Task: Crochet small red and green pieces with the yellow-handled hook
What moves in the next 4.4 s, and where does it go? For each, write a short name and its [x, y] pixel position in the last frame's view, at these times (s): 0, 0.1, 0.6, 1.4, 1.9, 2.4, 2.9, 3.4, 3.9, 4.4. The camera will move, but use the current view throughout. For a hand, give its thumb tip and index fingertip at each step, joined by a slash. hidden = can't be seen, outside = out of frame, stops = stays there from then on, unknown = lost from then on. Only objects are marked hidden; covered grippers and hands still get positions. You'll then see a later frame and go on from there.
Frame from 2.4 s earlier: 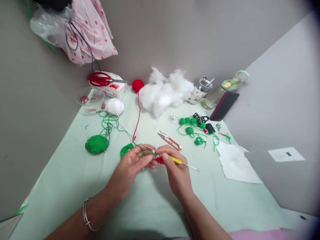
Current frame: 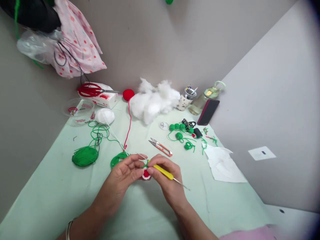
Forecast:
yellow-handled crochet hook: [163, 172] [168, 167] [171, 168] [164, 177] [168, 167] [170, 160] [174, 183] [173, 168] [176, 163] [173, 159]
small red, white and green crochet piece: [146, 173] [151, 169] [153, 167] [144, 166] [147, 170] [145, 169] [142, 169] [145, 170] [142, 167] [145, 170]
left hand: [147, 165]/[146, 158] [138, 157]/[137, 152] [111, 139]/[127, 150] [148, 165]/[149, 154] [148, 168]/[144, 147] [146, 166]/[144, 148] [145, 165]/[142, 149] [145, 165]/[145, 149] [143, 162]/[145, 152] [145, 165]/[146, 152]
right hand: [147, 167]/[147, 167] [151, 164]/[152, 164] [154, 163]/[155, 163] [153, 170]/[146, 162] [154, 165]/[149, 161] [162, 159]/[153, 163] [155, 175]/[145, 173] [159, 165]/[150, 167] [161, 162]/[153, 164] [164, 159]/[154, 165]

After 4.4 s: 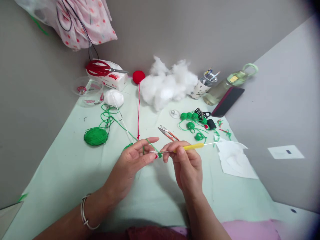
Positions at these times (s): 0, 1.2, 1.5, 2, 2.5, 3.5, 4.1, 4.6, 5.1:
yellow-handled crochet hook: [190, 147] [195, 153] [189, 149] [167, 184] [184, 157] [189, 158] [186, 153] [186, 154] [191, 151]
small red, white and green crochet piece: [158, 155] [153, 152] [158, 155] [153, 154] [157, 156] [152, 153] [154, 153] [156, 154] [152, 150]
small loose bundle of green yarn: [128, 146] hidden hidden hidden hidden hidden [143, 167] [142, 169] [145, 165]
right hand: [179, 146]/[167, 151] [177, 149]/[167, 149] [174, 148]/[166, 149] [159, 162]/[149, 157] [164, 153]/[156, 151] [171, 153]/[162, 151] [171, 150]/[162, 150] [170, 149]/[162, 150] [172, 149]/[166, 148]

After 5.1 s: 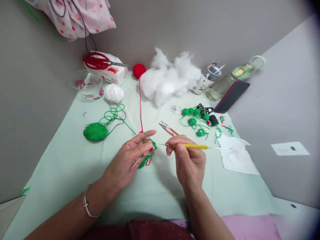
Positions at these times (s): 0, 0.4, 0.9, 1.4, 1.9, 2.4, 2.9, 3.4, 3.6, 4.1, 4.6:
yellow-handled crochet hook: [193, 146] [189, 142] [174, 167] [190, 147] [190, 144] [190, 143] [183, 171] [168, 172] [193, 146] [190, 142] [182, 170]
small red, white and green crochet piece: [153, 146] [156, 148] [154, 150] [154, 147] [155, 148] [155, 149] [156, 151] [154, 148] stops
small loose bundle of green yarn: [146, 160] [141, 163] [152, 160] [148, 159] [146, 160] [146, 160] [154, 163] [149, 162] [150, 163] [141, 166] [140, 152]
left hand: [155, 142]/[156, 133] [156, 145]/[157, 133] [159, 147]/[158, 132] [156, 144]/[157, 132] [156, 145]/[157, 134] [156, 147]/[157, 134] [157, 144]/[159, 134] [158, 146]/[158, 133] [155, 142]/[157, 133] [156, 147]/[158, 135] [156, 148]/[156, 134]
right hand: [174, 144]/[167, 143] [177, 141]/[167, 143] [161, 153]/[153, 145] [174, 144]/[165, 143] [175, 143]/[166, 146] [177, 142]/[166, 145] [166, 156]/[157, 150] [159, 154]/[152, 149] [176, 144]/[165, 144] [178, 142]/[168, 146] [163, 157]/[152, 150]

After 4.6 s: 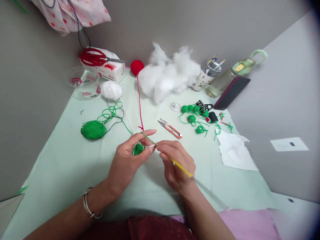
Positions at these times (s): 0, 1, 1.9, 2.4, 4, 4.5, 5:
yellow-handled crochet hook: [181, 167] [180, 148] [196, 151] [177, 163] [184, 154] [196, 139] [201, 137]
small red, white and green crochet piece: [153, 146] [155, 147] [153, 144] [152, 149] [154, 146] [180, 157] [184, 151]
small loose bundle of green yarn: [138, 149] [141, 147] [147, 161] [147, 161] [149, 160] [133, 151] [120, 144]
left hand: [155, 146]/[154, 131] [156, 144]/[156, 132] [155, 140]/[158, 132] [156, 141]/[159, 134] [157, 141]/[161, 136] [139, 132]/[134, 143] unknown
right hand: [161, 154]/[151, 148] [165, 144]/[157, 144] [173, 146]/[163, 142] [161, 150]/[154, 144] [165, 146]/[158, 143] [193, 141]/[187, 146] [194, 136]/[185, 141]

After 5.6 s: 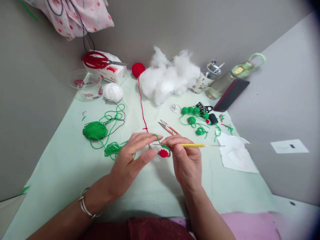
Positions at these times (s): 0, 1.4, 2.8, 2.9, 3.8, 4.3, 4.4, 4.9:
yellow-handled crochet hook: [190, 145] [186, 148] [185, 160] [191, 144] [171, 171] [183, 152] [167, 170] [188, 142]
small red, white and green crochet piece: [164, 151] [155, 148] [156, 148] [154, 146] [151, 148] [155, 147] stops
left hand: [156, 146]/[162, 142] [157, 144]/[156, 129] [159, 145]/[158, 133] [157, 143]/[157, 133] [158, 147]/[152, 131] [158, 145]/[155, 130] [157, 144]/[157, 133] [157, 144]/[158, 134]
right hand: [175, 144]/[166, 144] [171, 144]/[162, 144] [166, 149]/[158, 144] [175, 143]/[165, 141] [159, 156]/[149, 149] [162, 148]/[154, 143] [158, 152]/[151, 145] [171, 141]/[163, 141]

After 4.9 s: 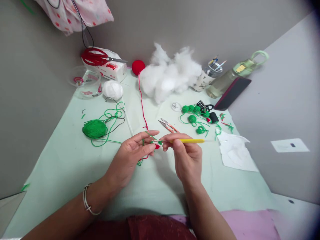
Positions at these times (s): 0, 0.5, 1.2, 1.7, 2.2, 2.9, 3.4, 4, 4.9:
yellow-handled crochet hook: [190, 141] [181, 166] [167, 168] [190, 140] [177, 166] [178, 156] [186, 144] [183, 166] [183, 146]
left hand: [157, 143]/[159, 132] [156, 143]/[155, 131] [157, 143]/[158, 132] [157, 143]/[159, 133] [157, 145]/[155, 132] [158, 143]/[158, 131] [159, 143]/[159, 132] [154, 142]/[153, 130] [156, 145]/[158, 132]
right hand: [172, 139]/[164, 140] [161, 153]/[152, 147] [160, 150]/[153, 143] [175, 139]/[166, 140] [160, 153]/[151, 147] [161, 147]/[153, 143] [169, 141]/[161, 141] [163, 153]/[154, 149] [169, 143]/[160, 142]

